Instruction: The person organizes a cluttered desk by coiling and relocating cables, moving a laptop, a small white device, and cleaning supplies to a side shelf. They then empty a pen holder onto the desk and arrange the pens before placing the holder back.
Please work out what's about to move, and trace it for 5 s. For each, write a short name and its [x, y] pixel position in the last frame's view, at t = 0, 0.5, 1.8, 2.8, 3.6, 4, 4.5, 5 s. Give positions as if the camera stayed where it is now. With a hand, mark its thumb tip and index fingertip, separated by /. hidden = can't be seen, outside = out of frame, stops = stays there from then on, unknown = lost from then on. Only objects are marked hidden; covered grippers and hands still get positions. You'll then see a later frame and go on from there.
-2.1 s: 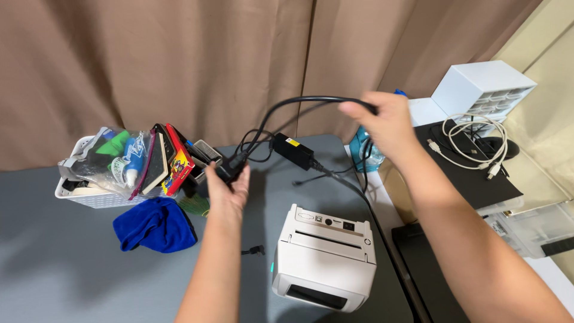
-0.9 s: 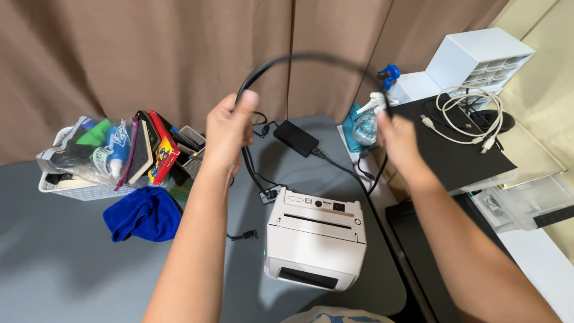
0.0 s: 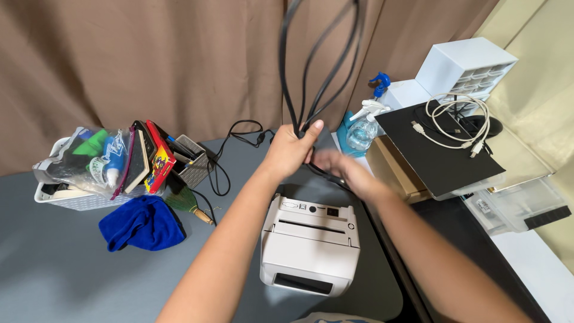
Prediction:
black power cord with small adapter: [303, 112] [314, 129] [337, 183] [348, 188] [345, 147] [357, 139] [446, 90] [458, 117]
left hand: [322, 123]/[312, 149] [334, 134]/[325, 156] [363, 197]/[347, 198] [366, 203]/[351, 203] [334, 166]/[336, 145] [323, 162]/[315, 131] [421, 61]/[402, 82] [492, 113]/[489, 111]
right hand: [332, 157]/[317, 158] [376, 199]/[373, 205] [393, 258]/[390, 258] [393, 268]/[392, 274] [354, 132]/[343, 136] [399, 102]/[391, 110] [508, 42]/[499, 49] [500, 81]/[495, 84]

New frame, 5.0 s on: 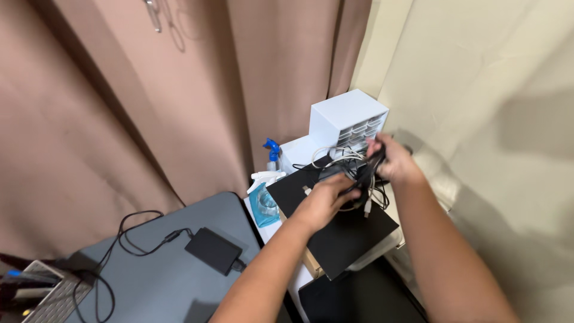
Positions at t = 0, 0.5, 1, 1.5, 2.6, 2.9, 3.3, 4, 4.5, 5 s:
black power cord with small adapter: [357, 170] [349, 183] [347, 187] [331, 171] [344, 172] stops
long black power brick with yellow label and cable: [213, 250] [213, 250] [213, 250] [213, 250] [203, 243] [213, 244] [204, 254] [283, 275] [401, 273] outside
left hand: [355, 194]/[356, 188] [329, 233]/[332, 210] [315, 229]/[312, 207] [246, 239]/[243, 213] [128, 310]/[131, 286] [132, 299]/[134, 274] [165, 267]/[163, 231] outside/[275, 264] outside outside
right hand: [380, 135]/[377, 138] [370, 168]/[397, 173] [390, 166]/[405, 169] [306, 186]/[318, 168] [214, 272]/[217, 228] [222, 269]/[234, 232] [224, 279]/[230, 240] outside/[286, 272] [395, 294]/[379, 285] outside

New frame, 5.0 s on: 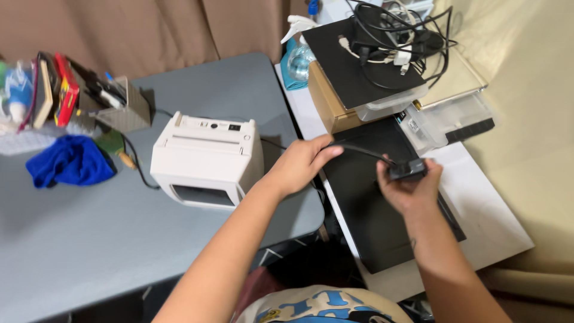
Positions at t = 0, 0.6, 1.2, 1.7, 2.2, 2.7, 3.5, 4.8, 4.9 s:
long black power brick with yellow label and cable: [406, 170] [348, 160] [315, 159] [332, 115] [294, 118] [239, 97] [246, 100] [257, 94] [263, 97]
gray woven pen holder with pens: [124, 106] [124, 106] [124, 106] [124, 106] [166, 115] [209, 125] [186, 100] [149, 100] [149, 100]
left hand: [338, 151]/[321, 156] [384, 120]/[366, 131] [372, 53]/[357, 57] [332, 111]/[324, 95] [181, 73]/[186, 69] [164, 115]/[166, 110] [144, 93]/[140, 96] [239, 60]/[240, 40] [254, 49]/[246, 27]
right hand: [425, 158]/[395, 157] [377, 165]/[375, 164] [336, 103]/[330, 104] outside/[396, 31] [271, 31]/[289, 55] [199, 66]/[213, 59] [207, 82]/[217, 80] [252, 56]/[261, 60] [259, 56]/[264, 59]

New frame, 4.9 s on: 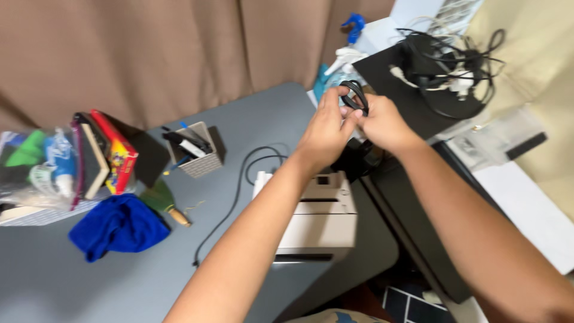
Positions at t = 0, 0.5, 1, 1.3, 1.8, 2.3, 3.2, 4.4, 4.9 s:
long black power brick with yellow label and cable: [359, 157] [444, 208] [464, 231] [490, 243] [471, 233] [481, 173] [377, 137] [501, 223] [464, 196]
left hand: [357, 111]/[345, 87] [456, 143]/[470, 104] [507, 171]/[559, 133] [541, 188]/[563, 144] [503, 184]/[473, 185] [486, 68]/[481, 99] [333, 63]/[346, 83] outside [554, 86]/[509, 105]
right hand: [343, 110]/[345, 110] [427, 159]/[419, 154] [458, 167]/[455, 166] [489, 165]/[479, 169] outside [552, 230]/[464, 155] [380, 230]/[375, 216] outside outside/[573, 62]

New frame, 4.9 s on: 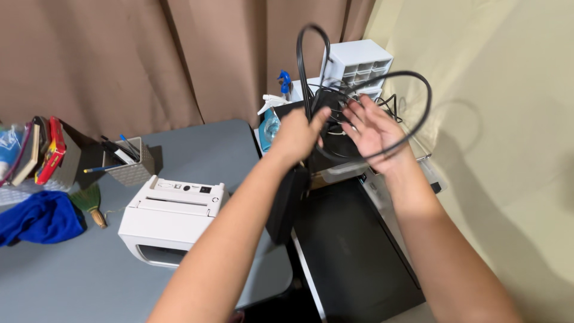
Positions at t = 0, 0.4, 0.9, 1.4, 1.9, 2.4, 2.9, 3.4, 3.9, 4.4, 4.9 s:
long black power brick with yellow label and cable: [289, 197] [304, 151] [321, 111] [346, 116] [346, 111] [339, 102] stops
white label printer: [172, 222] [172, 222] [172, 222] [172, 222] [172, 222] [172, 222] [175, 214] [196, 208] [195, 197] [203, 196] [214, 221]
left hand: [328, 112]/[320, 128] [341, 59]/[326, 78] [374, 76]/[374, 72] [364, 97]/[359, 83] [346, 109]/[347, 95] [310, 128]/[309, 101] [174, 200]/[173, 181] [163, 244]/[148, 197] [143, 220]/[155, 187] [168, 189]/[169, 182] [182, 183]/[188, 205]
right hand: [372, 110]/[362, 99] [354, 136]/[320, 129] [341, 102]/[339, 99] [360, 109]/[355, 108] [354, 121]/[360, 115] [326, 142]/[325, 126] [207, 238]/[216, 193] [249, 234]/[256, 212] [247, 200]/[246, 194] [257, 182]/[253, 185] [256, 184]/[254, 197]

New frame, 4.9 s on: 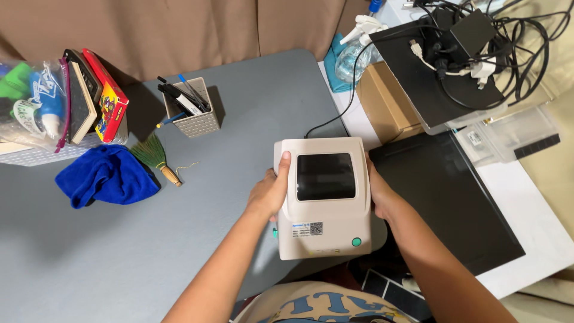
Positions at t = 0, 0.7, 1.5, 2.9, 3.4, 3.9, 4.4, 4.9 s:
white label printer: [323, 197] [322, 188] [372, 218] [548, 222] [529, 215] [527, 215] [536, 211] [544, 196]
left hand: [287, 152]/[275, 171] [297, 193]/[275, 175] [391, 247]/[343, 211] outside/[566, 221] outside/[554, 215] outside outside [481, 253]/[453, 226]
right hand: [365, 151]/[346, 161] [367, 186]/[352, 183] [454, 231]/[429, 199] outside outside outside outside [505, 243]/[503, 214]

